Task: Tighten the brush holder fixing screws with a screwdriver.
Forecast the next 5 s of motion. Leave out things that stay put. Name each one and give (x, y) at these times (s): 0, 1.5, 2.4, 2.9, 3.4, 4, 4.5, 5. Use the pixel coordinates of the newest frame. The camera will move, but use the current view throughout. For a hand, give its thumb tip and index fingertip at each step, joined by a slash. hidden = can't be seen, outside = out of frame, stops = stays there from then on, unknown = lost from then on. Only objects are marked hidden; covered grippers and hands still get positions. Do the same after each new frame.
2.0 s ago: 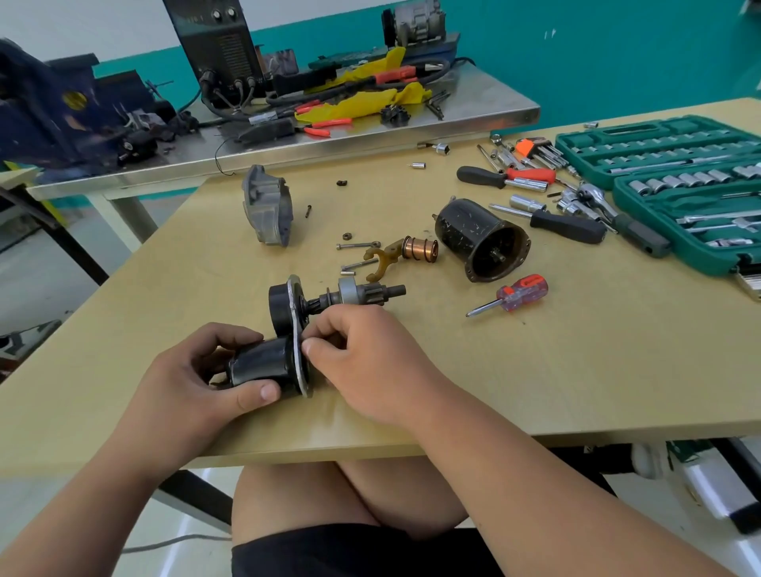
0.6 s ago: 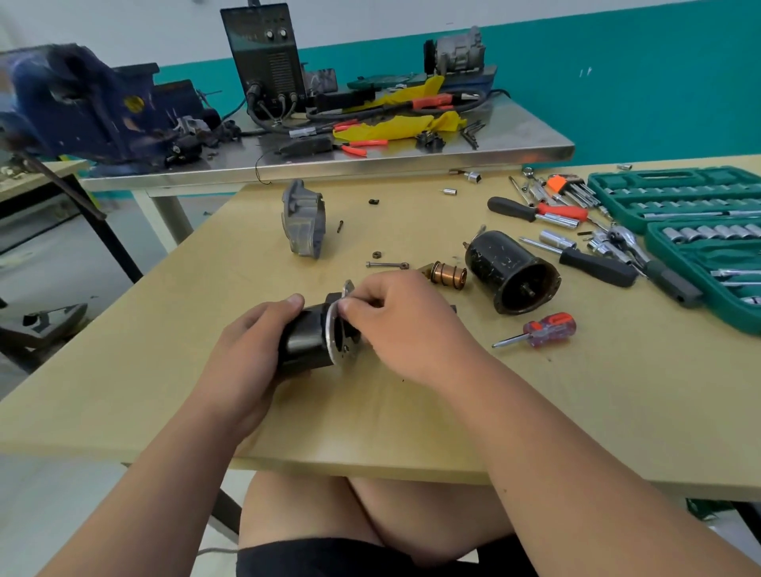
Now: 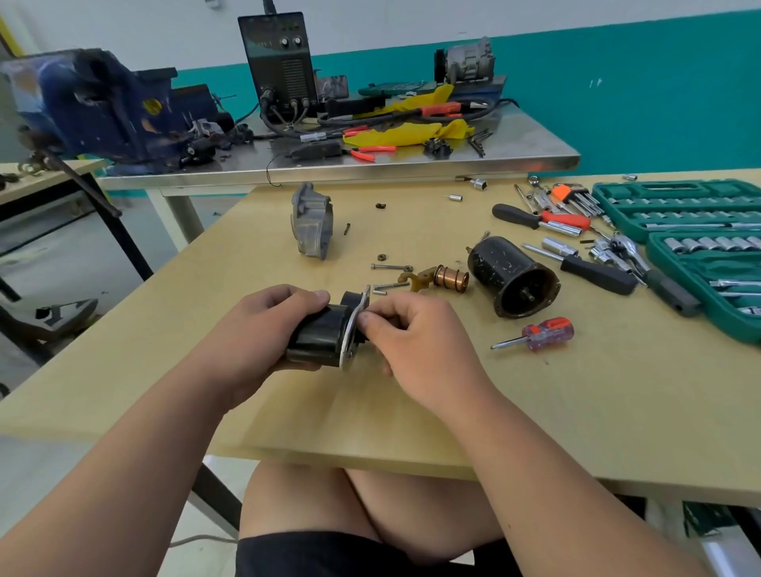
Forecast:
starter motor assembly with pinion shaft: (347, 331) (347, 333) (360, 336) (439, 324) (467, 315) (464, 306) (448, 311) (450, 309)
left hand: (329, 292)/(333, 313) (343, 367)/(325, 334) (347, 377)/(347, 296) (422, 310)/(418, 279) (461, 281)/(442, 234) (411, 230)/(437, 268) (401, 240)/(412, 270) (400, 230)/(419, 247)
right hand: (361, 312)/(353, 320) (341, 348)/(336, 351) (363, 344)/(346, 279) (438, 301)/(427, 289) (473, 293)/(454, 295) (477, 274)/(459, 296) (453, 280)/(438, 263) (450, 277)/(434, 262)

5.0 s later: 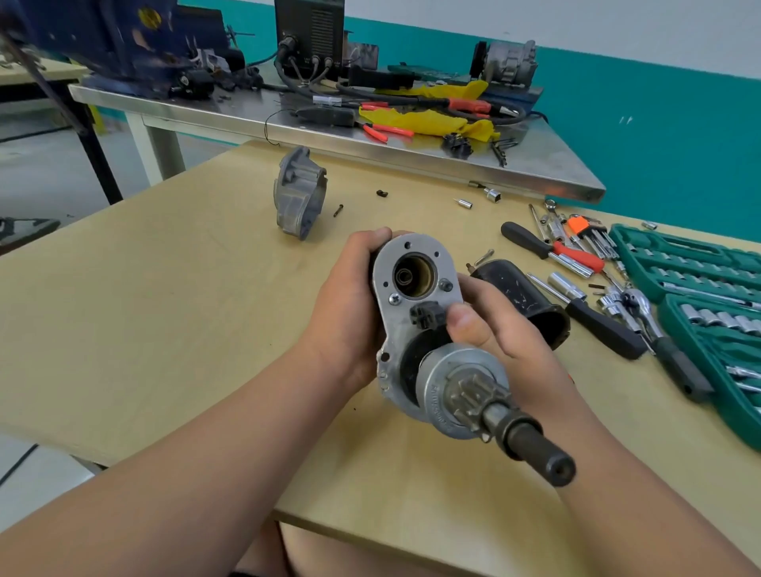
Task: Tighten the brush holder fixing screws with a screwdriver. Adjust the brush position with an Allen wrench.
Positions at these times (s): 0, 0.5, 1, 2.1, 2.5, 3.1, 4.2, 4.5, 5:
starter motor assembly with pinion shaft: (434, 345) (433, 338) (433, 364) (439, 342) (429, 335) (424, 326) (452, 286) (448, 283) (442, 284)
black Allen wrench: hidden hidden hidden hidden hidden hidden hidden (611, 295) (477, 262)
left hand: (394, 231)/(413, 258) (365, 211)/(424, 235) (442, 288)/(434, 259) (442, 271)/(404, 239) (432, 270)/(393, 237) (431, 272)/(389, 235) (455, 236)/(431, 205) (449, 230)/(421, 200) (442, 227)/(414, 202)
right hand: (444, 309)/(428, 281) (453, 299)/(442, 266) (445, 299)/(448, 293) (446, 279)/(462, 303) (437, 282)/(441, 294) (441, 268)/(453, 309) (596, 282)/(606, 274) (608, 238)/(613, 239) (480, 236)/(468, 226)

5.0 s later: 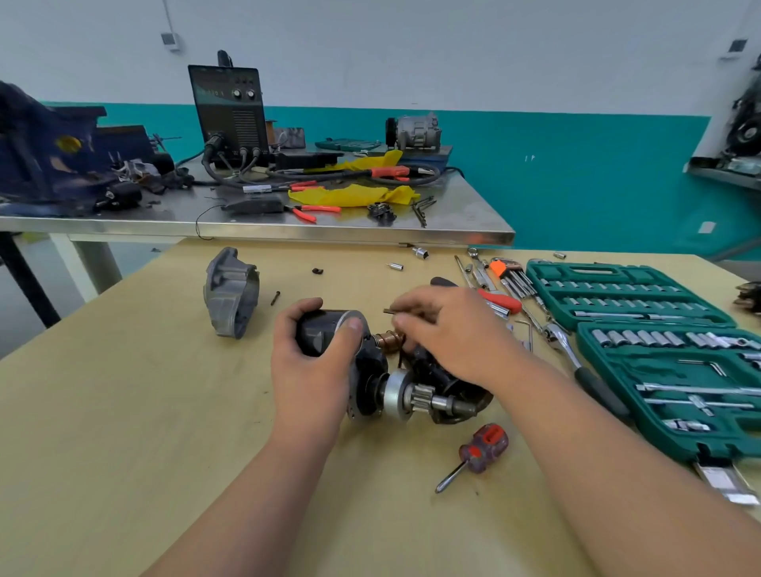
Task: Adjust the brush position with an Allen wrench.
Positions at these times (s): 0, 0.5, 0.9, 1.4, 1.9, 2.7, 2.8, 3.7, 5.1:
starter motor assembly with pinion shaft: (366, 371) (357, 371) (371, 388) (371, 395) (375, 395) stops
black Allen wrench: (403, 333) (438, 305) (399, 315) (398, 326) (504, 365) hidden hidden hidden hidden
silver Allen wrench: (530, 335) (530, 335) (530, 335) (530, 335) (533, 335) (400, 313) (407, 312) (404, 338) (410, 339)
left hand: (355, 320)/(327, 299) (338, 318)/(312, 302) (346, 326)/(328, 319) (337, 330)/(331, 330) (342, 331)/(334, 328) (345, 332)/(336, 328) (346, 331)/(337, 329) (349, 335)/(346, 336) (349, 337)/(362, 345)
right hand: (396, 315)/(384, 307) (436, 274)/(427, 290) (420, 281)/(402, 290) (421, 293)/(402, 301) (538, 307)/(533, 324) (396, 320)/(385, 315) (399, 322)/(389, 320) (378, 343)/(383, 351) (391, 344)/(378, 350)

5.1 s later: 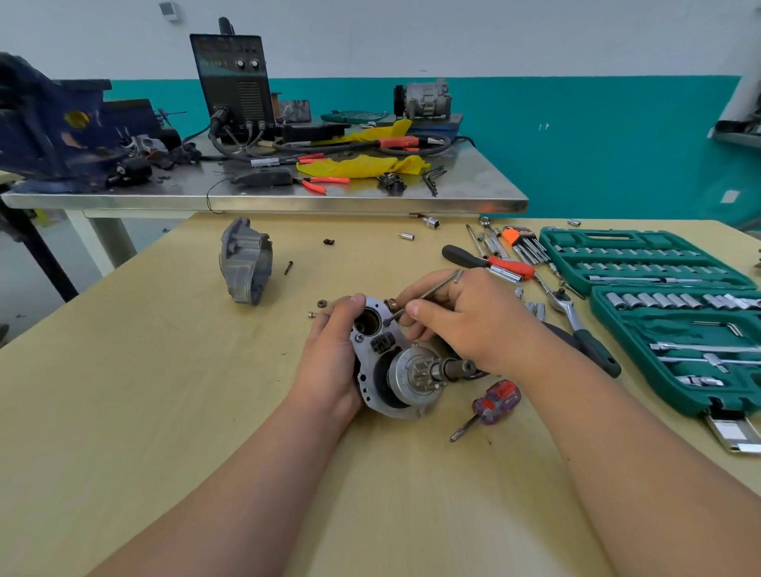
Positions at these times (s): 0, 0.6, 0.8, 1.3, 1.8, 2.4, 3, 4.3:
right hand: (406, 303)/(394, 307) (395, 303)/(397, 312) (384, 298)/(393, 307) (386, 307)/(409, 322) (388, 317)/(388, 323) (383, 311)/(393, 317) (390, 316)/(386, 319) (371, 317)/(386, 314)

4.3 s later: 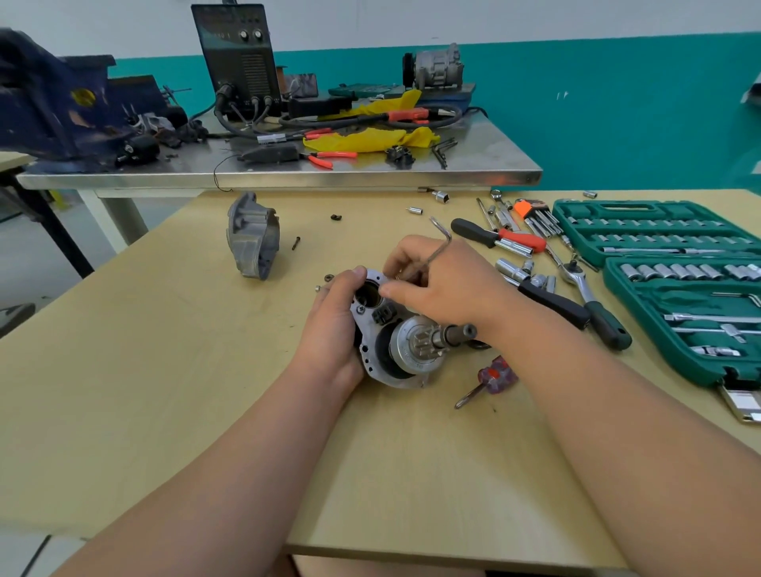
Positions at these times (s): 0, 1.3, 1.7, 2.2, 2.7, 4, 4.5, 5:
starter motor assembly with pinion shaft: (394, 331) (400, 344) (402, 343) (406, 356) (406, 355) (411, 351) stops
silver Allen wrench: (424, 262) (434, 242) (445, 242) (405, 323) (400, 321) (398, 321) (422, 336) (452, 355)
left hand: (365, 273)/(381, 283) (389, 277)/(381, 282) (383, 276)/(386, 281) (395, 283)/(395, 290) (397, 283)/(396, 286) (390, 282)/(396, 292) (384, 281)/(373, 280) (388, 279)/(385, 279)
right hand: (375, 287)/(391, 284) (453, 228)/(432, 253) (447, 254)/(431, 272) (415, 312)/(443, 337) (417, 308)/(439, 331) (405, 308)/(414, 312) (399, 296)/(435, 324) (393, 289)/(421, 295)

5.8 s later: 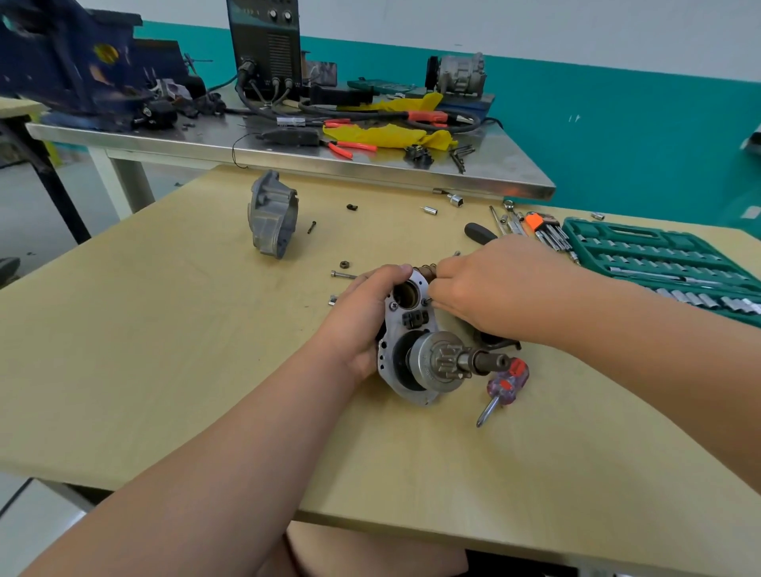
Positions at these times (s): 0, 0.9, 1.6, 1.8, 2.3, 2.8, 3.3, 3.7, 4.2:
starter motor assembly with pinion shaft: (419, 340) (416, 343) (416, 334) (419, 333) (407, 326) (408, 325) (410, 323) (416, 329) (415, 329)
stubby red-handled screwdriver: (505, 385) (505, 385) (508, 387) (528, 302) (465, 319) stops
left hand: (410, 272)/(410, 282) (409, 273)/(408, 276) (406, 262)/(390, 253) (408, 257)/(393, 247) (406, 254)/(384, 241) (405, 254)/(382, 242) (410, 254)/(382, 239) (410, 256)/(390, 249) (405, 258)/(387, 253)
right hand: (463, 284)/(447, 289) (417, 294)/(442, 305) (492, 389)/(461, 362) (500, 307)/(476, 272) (444, 324)/(433, 296) (447, 316)/(433, 299) (466, 284)/(460, 295) (450, 320)/(448, 297) (448, 323)/(453, 298)

